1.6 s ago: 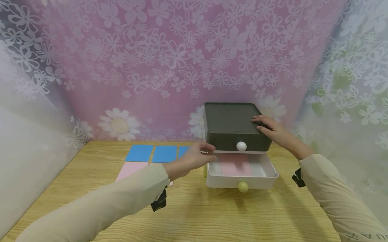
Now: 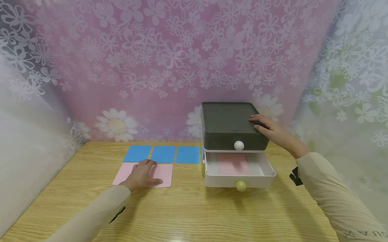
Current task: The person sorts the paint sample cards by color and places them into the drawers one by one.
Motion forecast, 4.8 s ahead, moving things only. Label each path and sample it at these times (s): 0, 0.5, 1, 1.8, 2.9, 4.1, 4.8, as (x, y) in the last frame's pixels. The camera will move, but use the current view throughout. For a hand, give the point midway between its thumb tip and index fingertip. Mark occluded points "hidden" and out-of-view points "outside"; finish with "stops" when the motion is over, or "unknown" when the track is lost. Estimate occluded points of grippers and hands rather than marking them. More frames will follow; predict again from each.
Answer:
pink paint sample card: (159, 175) (158, 177) (157, 179) (164, 167) (228, 172) (234, 165) (233, 164)
left hand: (164, 171) (163, 172) (159, 175) (162, 163) (219, 169) (233, 164) (233, 164)

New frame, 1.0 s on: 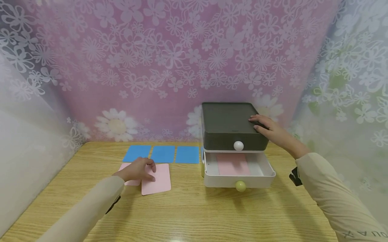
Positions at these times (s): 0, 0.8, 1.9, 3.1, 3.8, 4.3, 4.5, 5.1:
pink paint sample card: (156, 179) (163, 167) (228, 172) (234, 166) stops
left hand: (159, 175) (162, 163) (219, 169) (233, 164) (233, 165) (215, 159) (198, 156) (148, 166)

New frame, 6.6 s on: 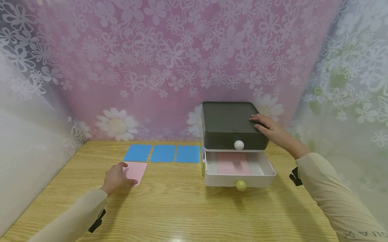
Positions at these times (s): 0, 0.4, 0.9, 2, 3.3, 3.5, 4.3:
pink paint sample card: (133, 173) (133, 173) (132, 173) (161, 162) (235, 164) (236, 163) (239, 163)
left hand: (137, 174) (134, 174) (133, 175) (160, 161) (231, 160) stops

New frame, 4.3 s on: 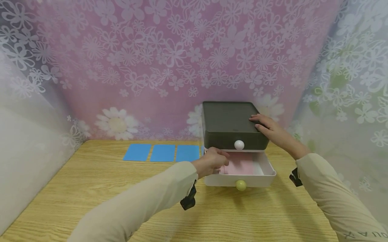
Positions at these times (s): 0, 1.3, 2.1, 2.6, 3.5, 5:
white drawer with yellow-green knob: (240, 172) (240, 172) (239, 170) (235, 158) stops
yellow-green drawer with dark knob: hidden hidden hidden (247, 170) (230, 171) (235, 183)
left hand: (233, 160) (247, 189) (249, 180) (244, 163) (238, 176) (245, 197)

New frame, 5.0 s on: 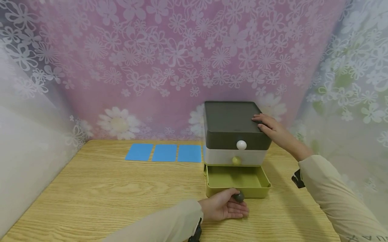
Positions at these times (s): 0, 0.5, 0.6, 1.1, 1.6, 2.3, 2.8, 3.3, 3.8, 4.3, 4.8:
blue paint sample card: (190, 153) (190, 153) (190, 153) (190, 153) (190, 153) (190, 153) (191, 153) (193, 159) (193, 162) (191, 163) (189, 165)
left hand: (247, 198) (243, 197) (240, 194) (204, 161) (190, 153) (191, 155) (192, 156) (192, 159) (194, 158) (193, 159) (189, 163)

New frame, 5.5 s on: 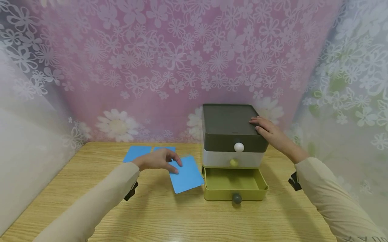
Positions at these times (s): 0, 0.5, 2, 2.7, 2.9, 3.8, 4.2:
blue paint sample card: (185, 174) (219, 190) (232, 179) stops
left hand: (184, 169) (213, 183) (230, 181) (232, 183) (229, 177) (177, 161) (170, 157)

